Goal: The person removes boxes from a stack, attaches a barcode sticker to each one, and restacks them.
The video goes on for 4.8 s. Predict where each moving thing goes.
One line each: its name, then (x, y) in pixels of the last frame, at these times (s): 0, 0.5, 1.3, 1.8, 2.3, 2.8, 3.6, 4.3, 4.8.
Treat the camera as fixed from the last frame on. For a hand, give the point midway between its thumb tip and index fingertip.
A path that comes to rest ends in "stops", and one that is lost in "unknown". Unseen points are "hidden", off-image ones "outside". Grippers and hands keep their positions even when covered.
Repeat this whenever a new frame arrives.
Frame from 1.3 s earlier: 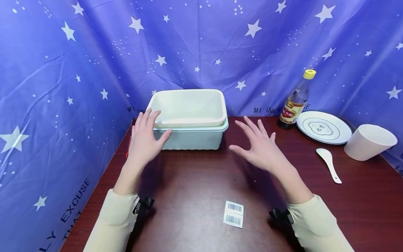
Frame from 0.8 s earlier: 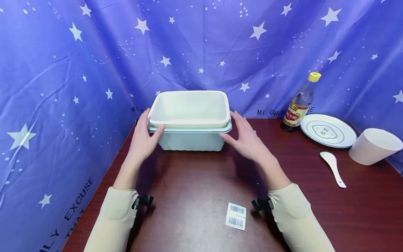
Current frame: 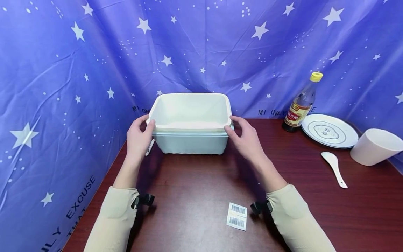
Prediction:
white plastic box: (190, 113) (190, 117) (190, 117) (190, 112) (191, 105) (192, 98) (212, 97) (252, 100) (275, 103)
nested light blue plastic boxes: (191, 141) (191, 145) (193, 129) stops
left hand: (152, 118) (151, 118) (162, 123) (161, 117) (158, 113) (154, 109) (166, 106) (206, 104) (227, 104)
right hand: (231, 121) (232, 122) (225, 121) (227, 117) (232, 111) (240, 108) (267, 107) (308, 112) (336, 116)

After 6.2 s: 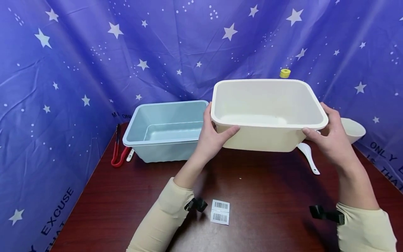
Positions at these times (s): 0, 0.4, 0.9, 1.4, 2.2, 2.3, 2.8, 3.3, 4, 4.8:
white plastic box: (266, 114) (262, 117) (258, 122) (258, 128) (259, 131) (259, 131) (256, 131) stops
left hand: (228, 112) (227, 115) (228, 118) (231, 123) (231, 128) (230, 126) (231, 125) (227, 127) (213, 139) (200, 161)
right hand: (308, 118) (301, 121) (294, 129) (294, 132) (296, 136) (296, 137) (302, 129) (310, 115) (270, 136) (236, 166)

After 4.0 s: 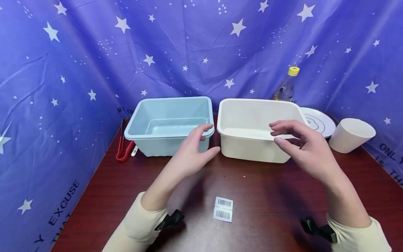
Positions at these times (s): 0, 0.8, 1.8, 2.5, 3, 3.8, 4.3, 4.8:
white barcode sticker: (224, 203) (224, 203) (224, 203) (222, 192) (221, 172) (220, 168) (220, 172) (222, 172)
white barcode sticker: (223, 215) (223, 215) (223, 215) (222, 203) (222, 181) (220, 175) (221, 179) (222, 180)
light blue sticker backing paper: (224, 209) (224, 209) (224, 209) (222, 199) (222, 177) (220, 172) (221, 177) (221, 177)
left hand: (219, 136) (205, 158) (218, 193) (220, 192) (221, 180) (221, 168) (224, 170) (224, 171)
right hand: (278, 135) (241, 164) (233, 196) (229, 193) (227, 179) (225, 170) (222, 172) (225, 170)

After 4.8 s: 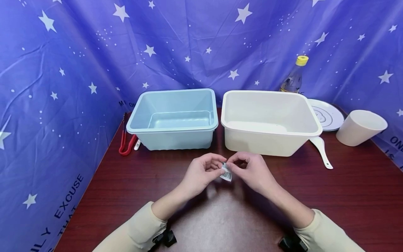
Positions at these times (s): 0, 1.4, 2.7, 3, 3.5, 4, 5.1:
white barcode sticker: (226, 167) (230, 163) (233, 177) (226, 160) (225, 157) (237, 154) (261, 150)
white barcode sticker: (226, 176) (222, 190) stops
light blue sticker backing paper: (225, 173) (223, 183) stops
left hand: (229, 166) (222, 171) (228, 171) (221, 160) (220, 157) (231, 154) (259, 154)
right hand: (230, 165) (240, 158) (232, 172) (237, 161) (237, 160) (248, 157) (272, 153)

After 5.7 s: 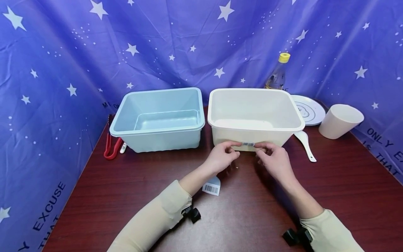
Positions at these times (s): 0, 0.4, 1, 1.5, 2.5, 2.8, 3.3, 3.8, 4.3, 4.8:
white barcode sticker: (212, 189) (212, 189) (212, 189) (212, 189) (212, 189) (212, 189) (212, 189) (208, 184) (207, 168) (210, 165)
light blue sticker backing paper: (213, 183) (213, 183) (213, 183) (213, 183) (213, 183) (213, 183) (213, 183) (209, 179) (206, 163) (210, 160)
left hand: (244, 150) (243, 149) (244, 150) (240, 149) (205, 160) (202, 167) (207, 174) (208, 174) (203, 161) (210, 163)
right hand: (259, 149) (259, 149) (256, 151) (255, 153) (225, 165) (221, 161) (223, 161) (223, 161) (218, 167) (213, 171)

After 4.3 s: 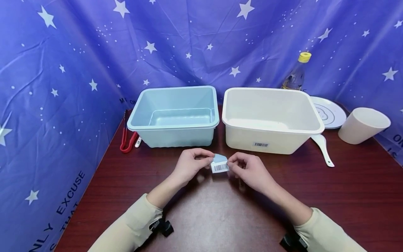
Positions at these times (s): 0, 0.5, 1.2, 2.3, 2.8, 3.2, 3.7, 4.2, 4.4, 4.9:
white barcode sticker: (220, 167) (224, 164) (224, 164) (222, 164) (223, 164) (227, 161) (229, 160) (226, 162) (224, 162) (222, 162)
light blue sticker backing paper: (220, 162) (224, 159) (225, 161) (219, 157) (211, 155) (212, 155) (212, 160) (215, 176) stops
left hand: (216, 160) (224, 162) (226, 165) (217, 157) (207, 150) (207, 152) (208, 155) (219, 162) (225, 167) (222, 164)
right hand: (232, 166) (226, 170) (229, 173) (230, 170) (234, 169) (240, 166) (242, 164) (237, 166) (233, 167) (227, 165)

